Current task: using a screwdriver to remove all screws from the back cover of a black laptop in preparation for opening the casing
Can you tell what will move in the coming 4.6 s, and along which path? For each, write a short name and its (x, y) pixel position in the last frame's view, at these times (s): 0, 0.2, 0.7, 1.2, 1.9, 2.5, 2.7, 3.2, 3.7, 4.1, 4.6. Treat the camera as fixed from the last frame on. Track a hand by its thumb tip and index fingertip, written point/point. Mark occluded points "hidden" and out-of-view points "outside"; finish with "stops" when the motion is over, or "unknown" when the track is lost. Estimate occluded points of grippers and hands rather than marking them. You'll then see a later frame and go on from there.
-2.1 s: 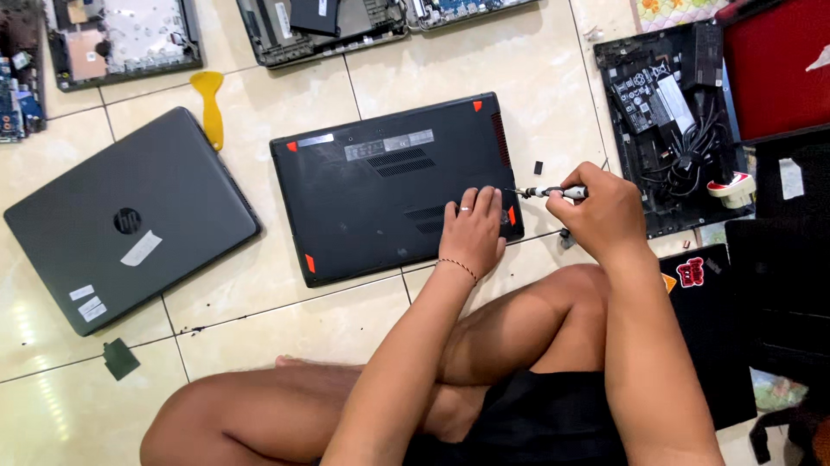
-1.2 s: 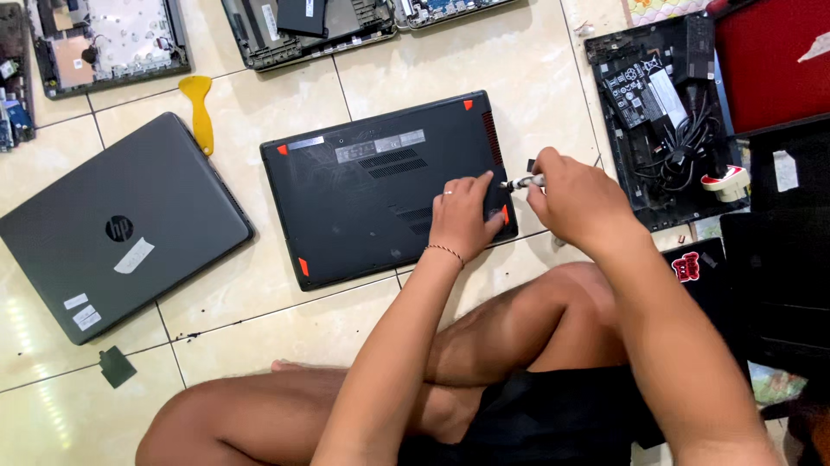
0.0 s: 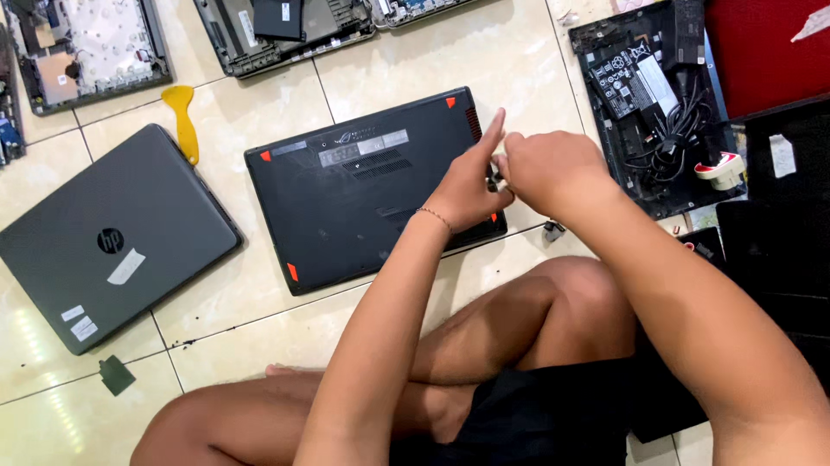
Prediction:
black and white precision screwdriver: (494, 179) (496, 171) (506, 171) (513, 178) (539, 173) (434, 270) (418, 277) (443, 335) (428, 331) (399, 274) (387, 269)
tiny black screw: hidden hidden hidden hidden hidden hidden (206, 320) (291, 361) (303, 353) (350, 278) hidden
left hand: (510, 193)/(503, 110) (506, 181)/(502, 113) (516, 190)/(511, 113) (441, 213)/(445, 151) (196, 349)/(200, 335) (225, 330)/(228, 328) (201, 327)/(202, 328) (297, 364)/(282, 367) (307, 358)/(297, 356) (334, 294)/(334, 263) (343, 304)/(357, 273)
right hand: (509, 157)/(528, 161) (504, 164)/(520, 151) (510, 169)/(536, 166) (519, 190)/(526, 166) (529, 174)/(567, 176) (441, 275)/(446, 262) (436, 286)/(440, 273) (462, 336)/(486, 330) (445, 331)/(464, 326) (407, 274)/(412, 265) (392, 266)/(394, 260)

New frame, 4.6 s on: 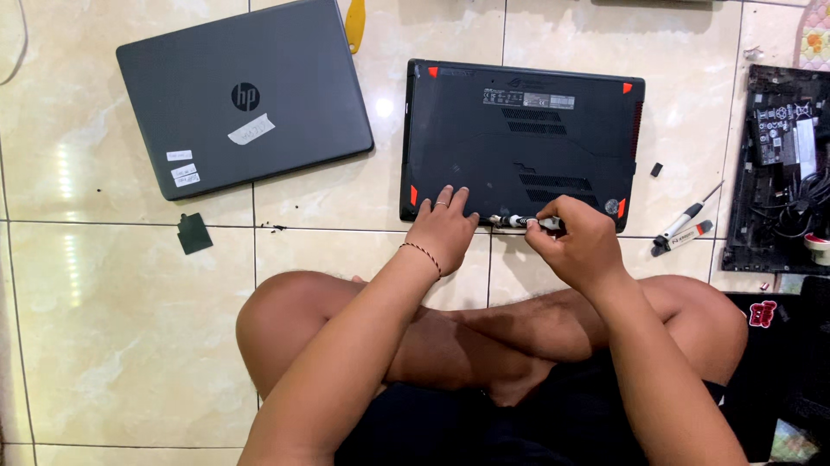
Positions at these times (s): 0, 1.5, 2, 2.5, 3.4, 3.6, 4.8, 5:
black and white precision screwdriver: (529, 223) (501, 216) (490, 215) (494, 208) (495, 204) (492, 210) (500, 216) (510, 212)
left hand: (454, 242)/(474, 219) (506, 225)/(521, 167) (493, 233)/(515, 150) (489, 221)/(511, 149) (494, 218)/(501, 145) (499, 220)/(515, 155) (317, 203)/(318, 178) (277, 233)/(283, 221)
right hand: (535, 221)/(541, 216) (497, 217)/(520, 210) (502, 208)/(521, 203) (503, 210)/(522, 199) (502, 213)/(520, 199) (502, 208)/(527, 205) (500, 213)/(532, 207) (503, 226)/(516, 191)

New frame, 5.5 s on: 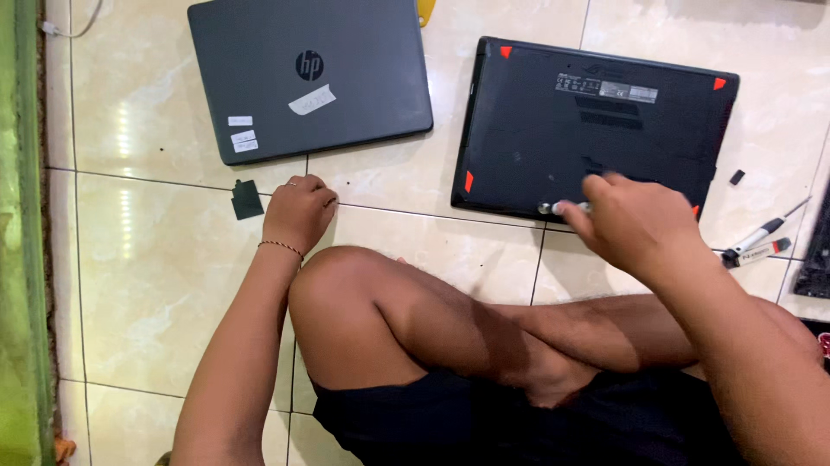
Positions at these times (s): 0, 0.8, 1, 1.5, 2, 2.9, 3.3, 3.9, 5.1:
black and white precision screwdriver: (568, 207) (562, 210) (565, 210) (593, 211) (716, 265) (708, 262) (687, 238) (679, 231) (664, 224)
tiny black screw: hidden (593, 181) (553, 162) (567, 181) (604, 227) (621, 236) hidden hidden hidden
left hand: (332, 200)/(331, 202) (580, 182)/(582, 180) (556, 165)/(553, 167) (563, 183)/(560, 181) (595, 224)/(599, 224) (612, 239)/(622, 232) (575, 253)/(605, 226) (577, 248)/(612, 222) (662, 231)/(716, 150)
right hand: (562, 209)/(600, 207) (569, 199)/(594, 197) (570, 206)/(594, 200) (592, 216)/(603, 204) (733, 267)/(764, 273) (719, 262)/(740, 257) (694, 238)/(705, 235) (686, 233)/(699, 229) (658, 227)/(681, 216)

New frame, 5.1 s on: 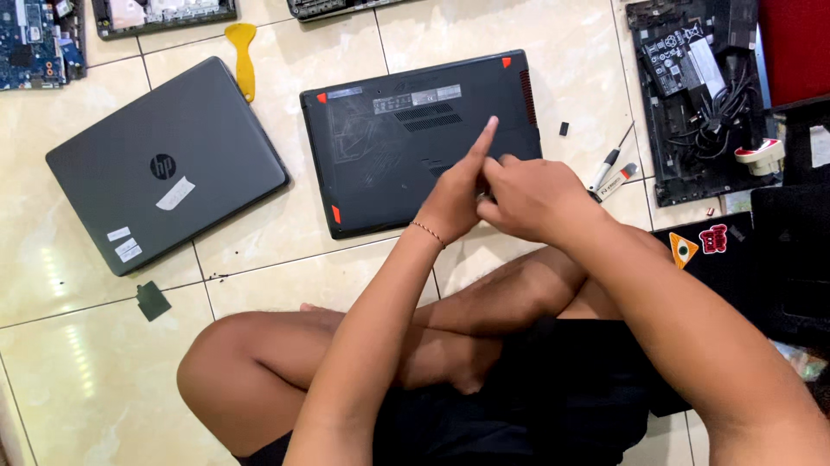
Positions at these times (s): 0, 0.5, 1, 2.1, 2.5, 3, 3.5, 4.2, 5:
black and white precision screwdriver: (485, 194) (486, 195) (491, 186) (494, 200) (498, 203) (529, 218) (473, 273) (482, 295) (494, 297)
tiny black screw: hidden hidden hidden hidden hidden hidden (321, 279) (373, 295) (396, 293)
left hand: (490, 200)/(488, 122) (497, 209)/(491, 125) (486, 197)/(485, 133) (271, 227)/(266, 195) (205, 286)/(207, 274) (206, 283)/(208, 283) (324, 284)/(315, 279) (374, 305)/(363, 293) (396, 302)/(390, 293)
right hand: (477, 199)/(500, 182) (494, 180)/(502, 160) (484, 187)/(503, 166) (492, 203)/(506, 192) (490, 205)/(522, 203) (533, 217)/(551, 217) (486, 279)/(507, 272) (492, 298)/(513, 287) (502, 298)/(520, 297)

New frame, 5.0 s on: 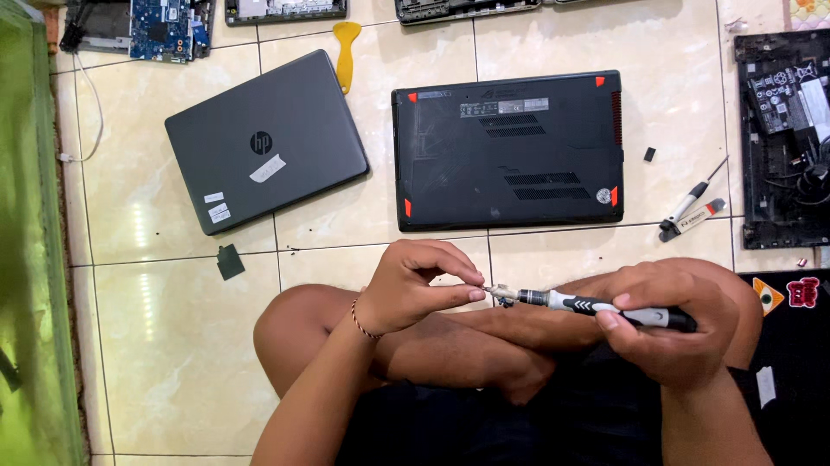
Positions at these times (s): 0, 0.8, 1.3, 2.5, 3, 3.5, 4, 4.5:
black and white precision screwdriver: (586, 306) (683, 224) (670, 215) (657, 204) (656, 210) (650, 209) (666, 217) (632, 255)
tiny black screw: (484, 287) (626, 213) hidden hidden hidden hidden hidden hidden
left hand: (482, 296)/(478, 286) (576, 255)/(588, 237) (582, 234)/(602, 214) (584, 239)/(602, 215) (578, 245)/(596, 219) (572, 251)/(591, 223) (574, 256)/(582, 228) (547, 247)/(547, 247)
right hand: (595, 308)/(615, 310) (695, 227)/(705, 223) (671, 214)/(684, 211) (653, 211)/(670, 192) (651, 207)/(675, 202) (661, 194)/(685, 203) (680, 205)/(703, 220) (652, 242)/(664, 269)

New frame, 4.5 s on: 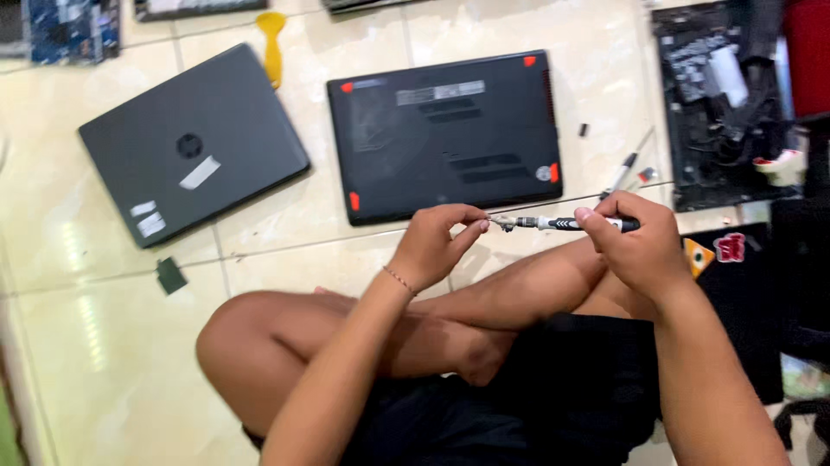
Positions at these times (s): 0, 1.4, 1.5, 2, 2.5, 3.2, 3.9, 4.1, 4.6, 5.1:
black and white precision screwdriver: (565, 224) (430, 249) (430, 246) (434, 235) (431, 234) (430, 236) (431, 240) (424, 245) (436, 241) (439, 244)
tiny black screw: (489, 219) hidden hidden (336, 224) (336, 224) (336, 224) hidden hidden hidden hidden
left hand: (486, 225)/(486, 224) (328, 221)/(333, 227) (324, 222)/(330, 226) (304, 214)/(305, 219) (232, 272)/(237, 257) (283, 242)/(281, 226) (379, 236)/(377, 234) (377, 237)/(374, 240) (378, 245)/(382, 230) (373, 230)/(378, 224)
right hand: (582, 210)/(595, 234) (444, 250)/(445, 240) (444, 249)/(447, 238) (444, 243)/(449, 230) (440, 242)/(447, 228) (438, 246)/(446, 236) (432, 248)/(440, 237) (428, 250)/(434, 240) (445, 247)/(449, 235) (450, 247)/(456, 238)

